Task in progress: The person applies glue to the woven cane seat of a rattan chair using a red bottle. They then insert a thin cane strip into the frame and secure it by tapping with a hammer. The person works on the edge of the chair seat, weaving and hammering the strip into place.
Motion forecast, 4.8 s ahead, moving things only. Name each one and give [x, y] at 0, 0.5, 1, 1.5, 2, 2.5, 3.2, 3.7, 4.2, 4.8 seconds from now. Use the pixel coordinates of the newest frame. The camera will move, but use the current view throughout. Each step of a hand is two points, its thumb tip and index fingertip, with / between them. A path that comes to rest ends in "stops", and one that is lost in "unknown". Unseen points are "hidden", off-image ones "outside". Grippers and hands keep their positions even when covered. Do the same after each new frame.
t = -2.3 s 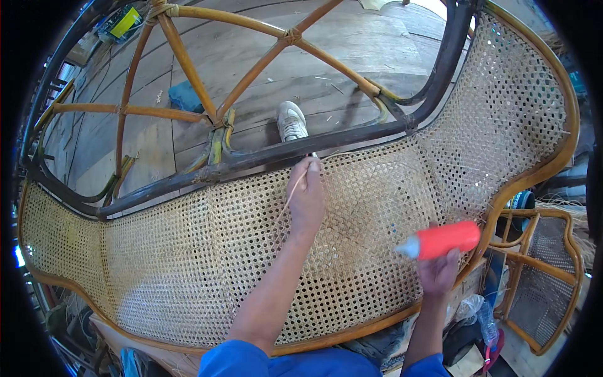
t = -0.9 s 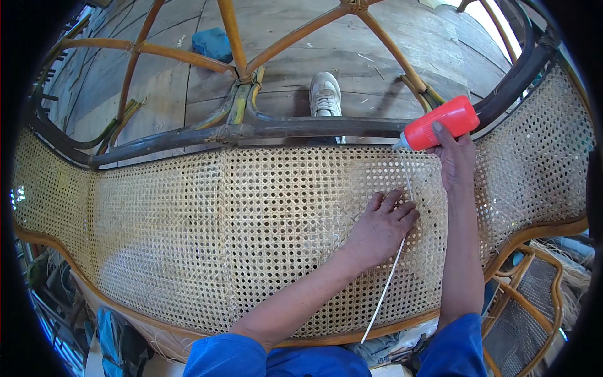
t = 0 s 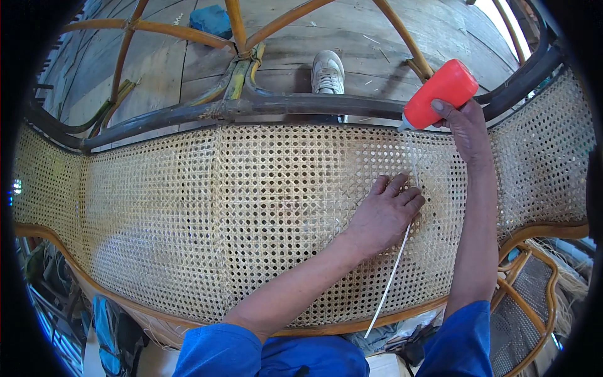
red glue bottle: [439, 95] [437, 93] [434, 91] [429, 102] [443, 101] [432, 95] [443, 106] [430, 98] [440, 102] [424, 94]
right hand: [435, 101]/[436, 92] [435, 98]/[434, 89] [429, 98]/[429, 90] [406, 118]/[422, 98] [427, 108]/[436, 97] [415, 105]/[427, 94] [430, 110]/[441, 98] [416, 106]/[426, 96] [430, 105]/[439, 93] [409, 101]/[417, 92]

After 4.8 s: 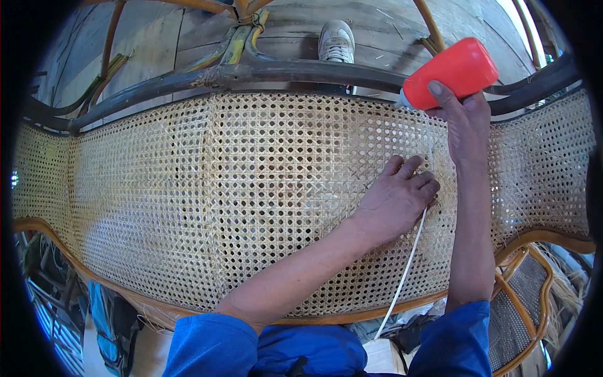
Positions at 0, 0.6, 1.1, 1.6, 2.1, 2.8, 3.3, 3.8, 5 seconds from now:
red glue bottle: [449, 74] [450, 71] [437, 60] [451, 66] [446, 69] [440, 68] [457, 80] [438, 70] [432, 67]
right hand: [432, 79]/[439, 71] [436, 78]/[443, 69] [416, 77]/[434, 62] [430, 78]/[446, 67] [427, 82]/[436, 67] [422, 77]/[432, 65] [432, 89]/[446, 69] [425, 79]/[432, 64] [420, 76]/[424, 61]

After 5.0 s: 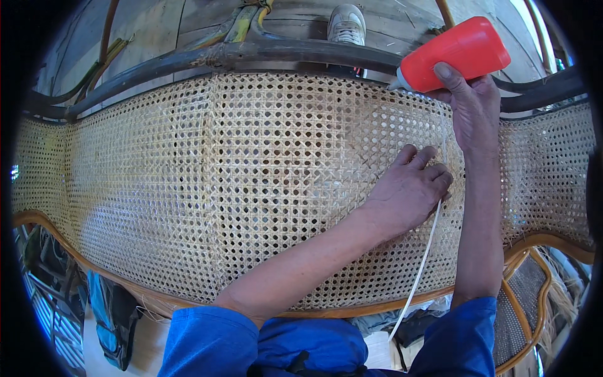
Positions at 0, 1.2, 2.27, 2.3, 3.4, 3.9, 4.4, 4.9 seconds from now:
red glue bottle: [451, 57] [447, 53] [536, 204] [531, 208] [505, 301] hidden [458, 60] [441, 46]
thin pale cane strip: [437, 214] [438, 213] [477, 151] [485, 157] [458, 132] [529, 157] [454, 201] [457, 200]
left hand: [443, 198]/[444, 178] [445, 197]/[444, 177] [382, 138]/[386, 122] [364, 120]/[364, 105] [179, 43]/[176, 40] [458, 123]/[471, 98] [445, 181]/[453, 156] [446, 181]/[456, 157]
right hand: [440, 64]/[443, 50] [436, 59]/[440, 47] [546, 224]/[539, 183] [541, 232]/[535, 190] [503, 317]/[511, 281] unknown

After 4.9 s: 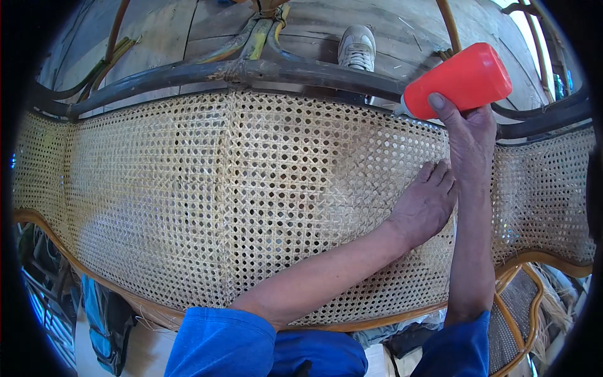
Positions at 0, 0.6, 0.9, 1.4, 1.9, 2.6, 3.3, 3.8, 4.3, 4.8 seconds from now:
red glue bottle: [455, 83] [436, 68] [470, 75] [440, 72] [445, 90] [446, 80] [465, 79] [435, 75] [451, 92] [441, 81]
left hand: [446, 205]/[457, 182] [447, 204]/[451, 183] [445, 203]/[452, 180] [448, 204]/[459, 180] [462, 202]/[471, 168] [457, 206]/[468, 179] [445, 204]/[450, 184] [459, 205]/[469, 174] stops
right hand: [435, 92]/[445, 79] [409, 96]/[426, 73] [451, 87]/[458, 73] [417, 87]/[430, 72] [432, 92]/[439, 78] [424, 91]/[437, 78] [437, 94]/[449, 72] [409, 91]/[424, 74] [424, 99]/[444, 73] [416, 96]/[434, 74]

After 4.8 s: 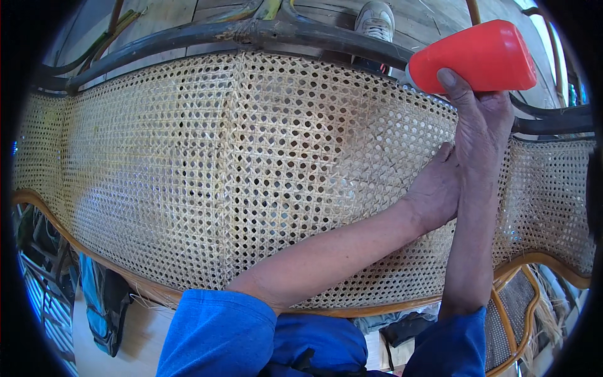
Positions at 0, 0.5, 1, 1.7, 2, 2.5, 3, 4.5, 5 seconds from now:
red glue bottle: [469, 59] [463, 59] [470, 59] [456, 46] [465, 61] [453, 52] [435, 31] [436, 30] [417, 21]
right hand: [444, 71]/[461, 52] [425, 74]/[442, 53] [453, 63]/[457, 50] [428, 55]/[442, 45] [457, 60]/[454, 48] [436, 56]/[443, 45] [400, 52]/[420, 34] [411, 41]/[423, 28] [382, 36]/[401, 23]

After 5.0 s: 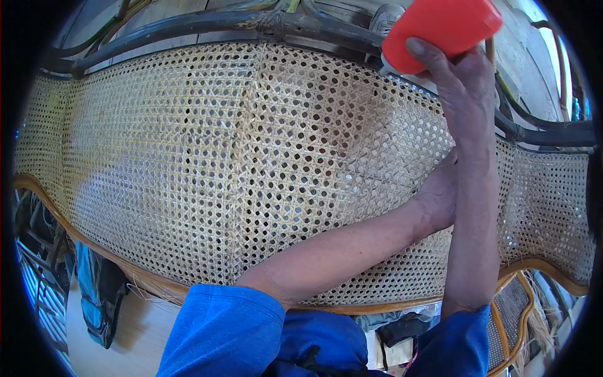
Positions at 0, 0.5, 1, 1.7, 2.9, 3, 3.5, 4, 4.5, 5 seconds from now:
red glue bottle: [440, 30] [455, 30] [438, 30] [445, 28] [436, 23] [433, 24] [408, 12] [424, 13] [411, 11] outside
left hand: [483, 197]/[487, 169] [487, 193]/[489, 164] [483, 188]/[489, 174] [482, 172]/[490, 166] [466, 161]/[474, 160] [465, 161]/[474, 159] [463, 169]/[475, 165] [462, 164]/[474, 160] [463, 163]/[474, 165] [466, 161]/[476, 162]
right hand: [408, 41]/[423, 30] [426, 39]/[437, 25] [410, 38]/[426, 24] [430, 32]/[434, 21] [416, 27]/[428, 19] [410, 28]/[422, 20] [369, 28]/[392, 23] [402, 18]/[414, 8] [384, 19]/[398, 11] [348, 21]/[380, 6]

